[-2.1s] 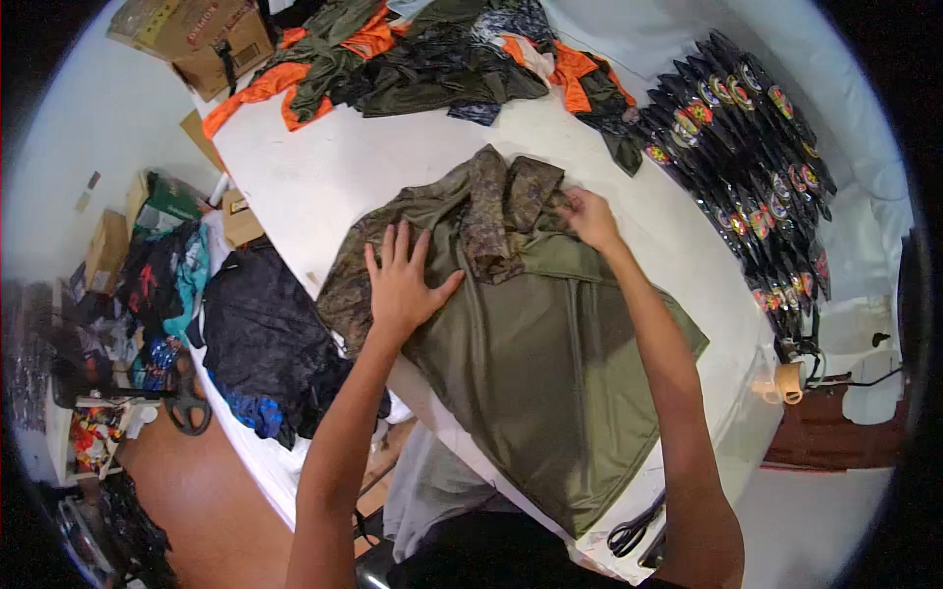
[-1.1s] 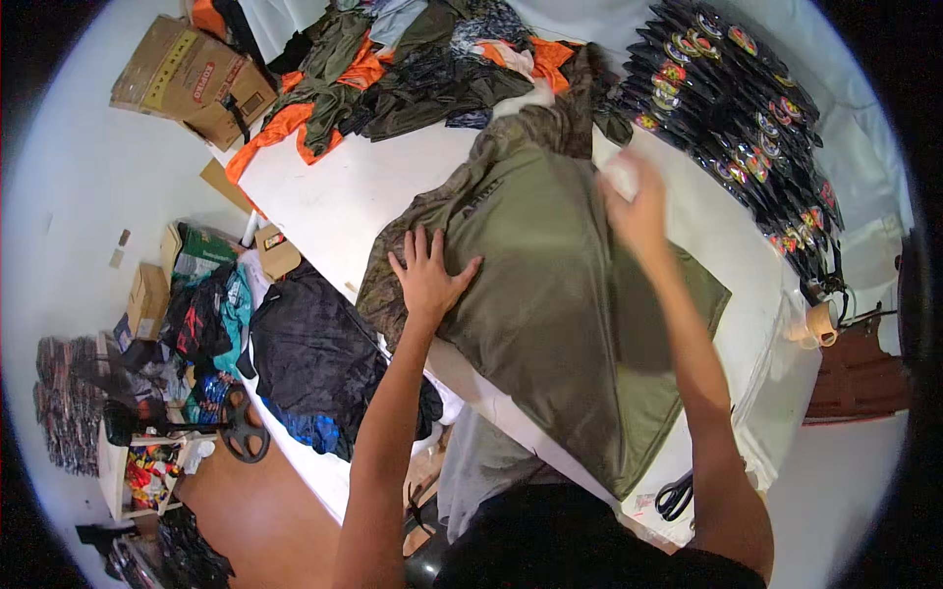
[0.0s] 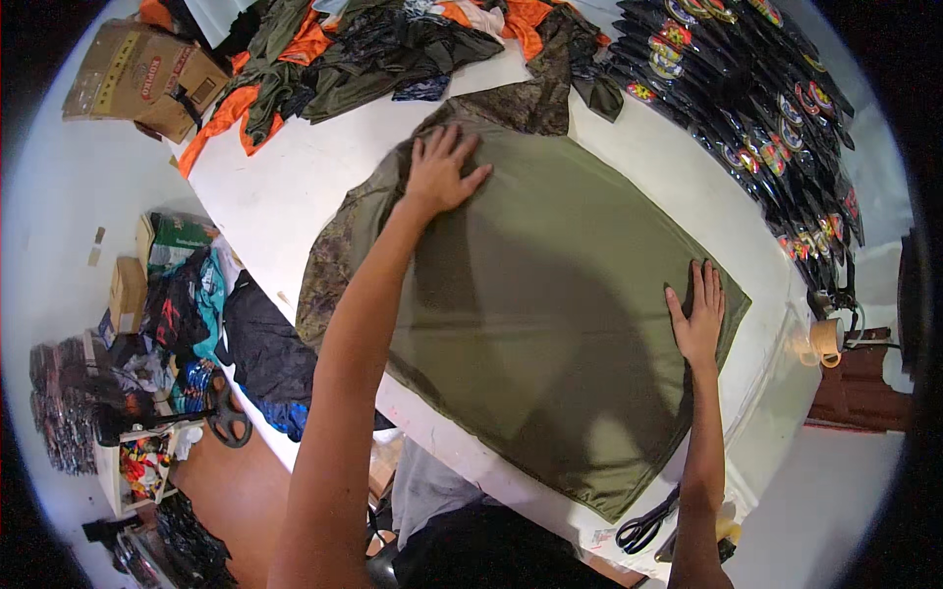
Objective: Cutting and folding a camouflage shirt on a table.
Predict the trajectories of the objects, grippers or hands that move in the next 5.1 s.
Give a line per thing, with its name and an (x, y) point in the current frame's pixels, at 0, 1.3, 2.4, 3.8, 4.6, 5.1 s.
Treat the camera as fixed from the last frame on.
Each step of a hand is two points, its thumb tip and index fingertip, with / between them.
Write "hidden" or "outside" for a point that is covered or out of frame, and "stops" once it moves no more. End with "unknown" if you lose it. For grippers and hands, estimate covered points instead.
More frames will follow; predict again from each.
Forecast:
olive green shirt with camouflage sleeves: (530, 287) (490, 283) (527, 290) (519, 276) (515, 280) (516, 283)
left hand: (487, 167)/(467, 131) (362, 184)/(354, 176) (429, 155)/(410, 159) (421, 123)/(405, 123) (473, 180)/(456, 140) (467, 199)/(427, 160)

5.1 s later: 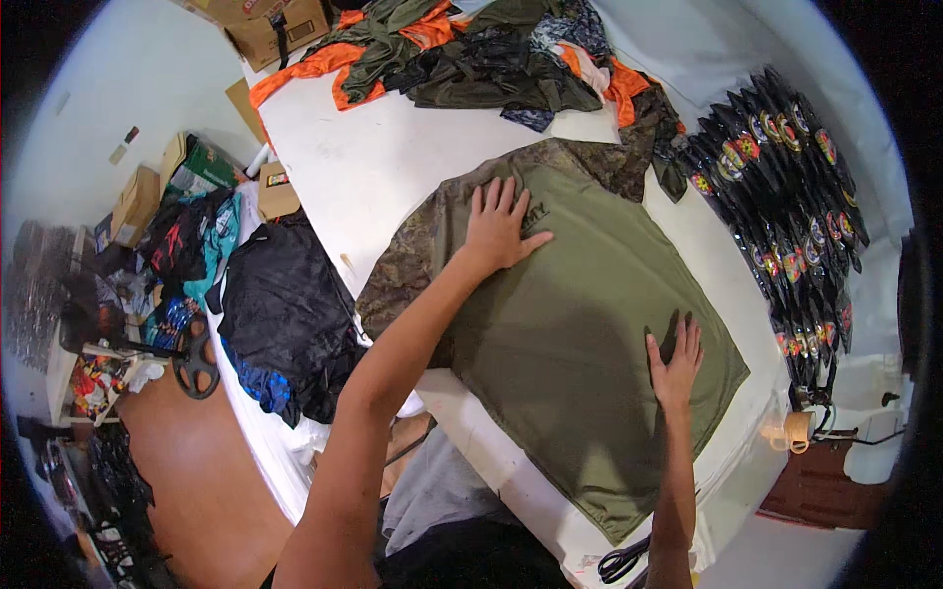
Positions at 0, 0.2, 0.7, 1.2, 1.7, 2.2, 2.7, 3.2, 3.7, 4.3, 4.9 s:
olive green shirt with camouflage sleeves: (563, 317) (566, 314) (569, 318) (574, 316) (563, 316) (589, 334) (593, 322) (586, 326) (591, 355) (585, 342) (591, 374)
left hand: (546, 229)/(519, 182) (546, 199)/(522, 166) (516, 156)/(504, 159) (520, 149)/(512, 146) (518, 155)/(506, 142) (585, 213)/(579, 177) (584, 316)/(574, 267) (447, 252)/(419, 216) (445, 267)/(414, 231) (404, 301)/(421, 291) (324, 261)/(345, 243)

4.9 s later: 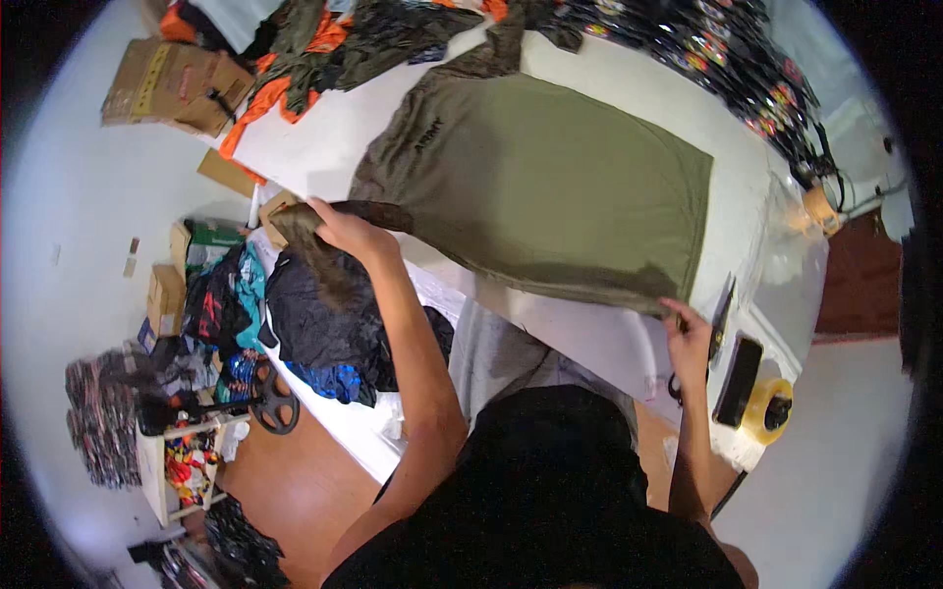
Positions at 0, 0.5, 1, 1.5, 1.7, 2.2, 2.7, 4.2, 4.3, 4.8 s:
olive green shirt with camouflage sleeves: (538, 184) (557, 161) (564, 166) (552, 152) (554, 154) (567, 153) (570, 155) (581, 150) stops
left hand: (312, 196)/(325, 186) (449, 122)/(415, 135) (360, 219)/(342, 214) (407, 55)/(401, 32) (404, 136)/(384, 128) (421, 180)/(408, 191) (428, 162)/(422, 169) (419, 150)/(414, 154) (421, 153)/(412, 163) (434, 140)/(426, 141)
right hand: (670, 319)/(666, 302) (691, 238)/(695, 231) (581, 224)/(616, 200) (587, 229)/(621, 203) (594, 229)/(628, 204) (650, 221)/(674, 190) (667, 218)/(688, 184) (713, 186)/(711, 179) (709, 191)/(707, 184) (719, 190)/(718, 184)

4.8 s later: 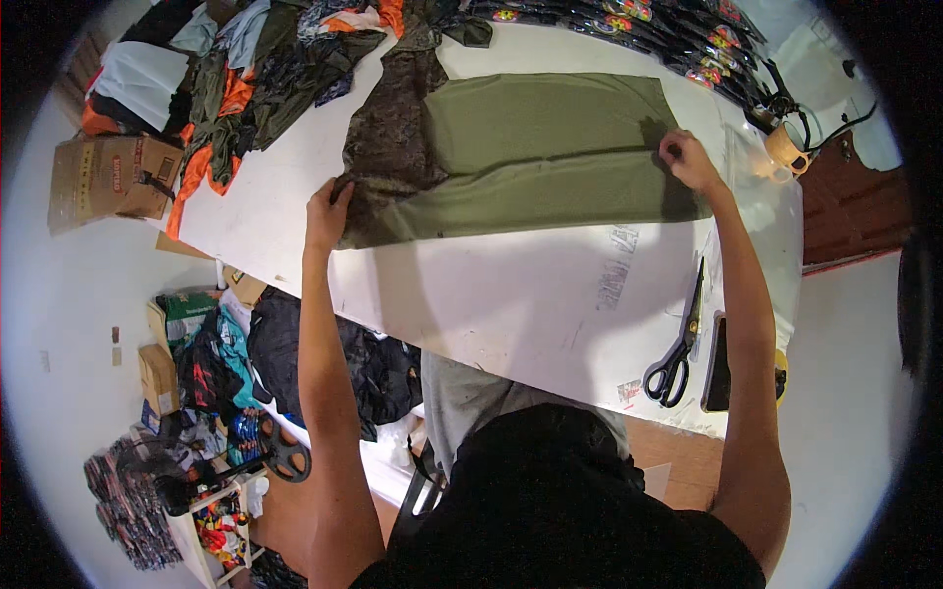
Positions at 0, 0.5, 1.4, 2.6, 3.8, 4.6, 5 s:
olive green shirt with camouflage sleeves: (504, 155) (492, 151) (497, 149) (512, 155) (483, 147) (493, 155) (495, 156)
left hand: (349, 184)/(343, 185) (373, 217)/(353, 203) (394, 261)/(362, 251) (349, 202)/(339, 204) (457, 227)/(421, 194) (397, 239)/(347, 230) (437, 239)/(394, 213)
right hand: (669, 155)/(667, 149) (614, 168)/(616, 144) (595, 176)/(601, 139) (677, 150)/(688, 139) (586, 168)/(611, 135) (587, 191)/(622, 157) (578, 184)/(599, 149)

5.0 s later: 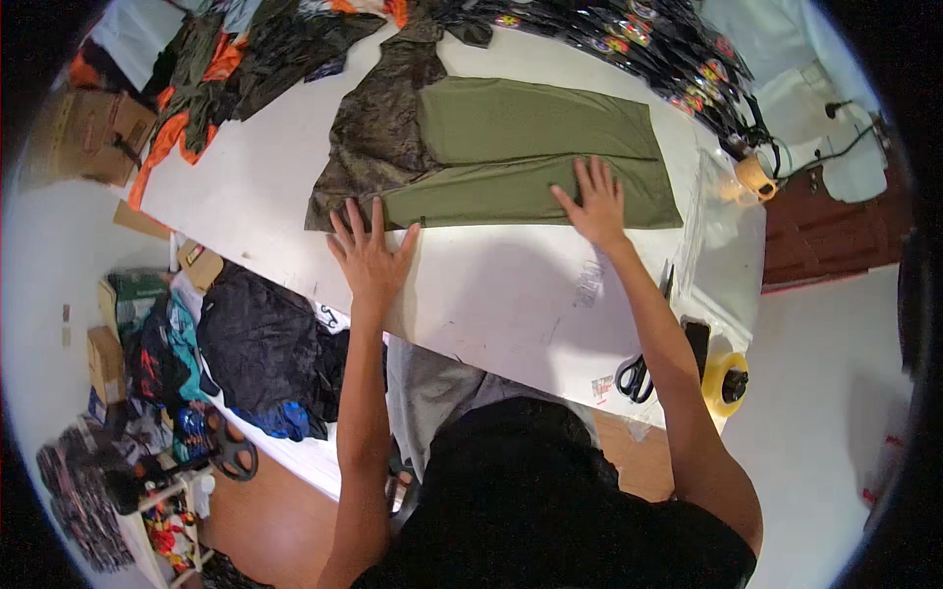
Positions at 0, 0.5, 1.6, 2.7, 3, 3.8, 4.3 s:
olive green shirt with camouflage sleeves: (483, 155) (469, 161) (437, 178) (464, 170) (478, 172) (489, 168) (485, 178)
left hand: (416, 229)/(376, 199) (412, 251)/(368, 221) (419, 259)/(370, 232) (395, 264)/(341, 234) (370, 243)/(325, 230) (337, 228)/(319, 223) (309, 233)/(309, 230)
right hand: (557, 190)/(580, 160) (428, 140)/(418, 123) (460, 132)/(458, 107) (622, 95)/(625, 80) (648, 111)/(651, 102) (648, 161)/(654, 160) (668, 192)/(667, 179)

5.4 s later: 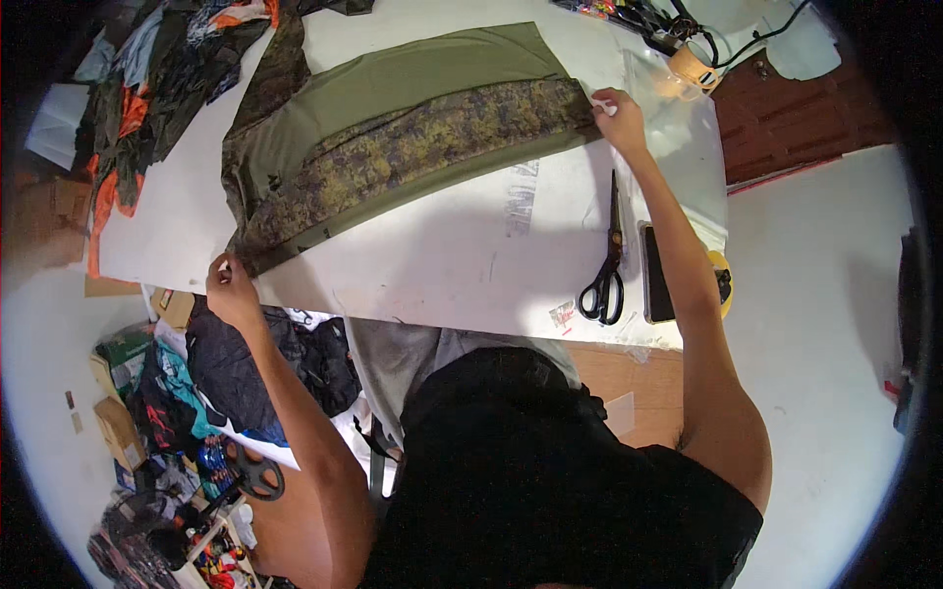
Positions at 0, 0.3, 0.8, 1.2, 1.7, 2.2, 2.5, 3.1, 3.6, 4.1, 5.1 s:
olive green shirt with camouflage sleeves: (398, 133) (378, 137) (361, 138) (370, 138) (360, 136) (389, 121) (397, 126) (381, 160) (348, 175) stops
left hand: (237, 253)/(233, 253) (327, 210)/(297, 189) (274, 247)/(246, 227) (280, 247)/(264, 229) (277, 249)/(250, 232) (316, 206)/(289, 185) unknown
right hand: (596, 107)/(593, 97) (449, 147)/(450, 110) (391, 111)/(390, 100) (328, 132)/(327, 126) (321, 151)/(317, 132) (376, 172)/(380, 133) (464, 146)/(487, 104) (463, 176)/(488, 131) (490, 146)/(510, 115) (425, 134)/(433, 100) unknown

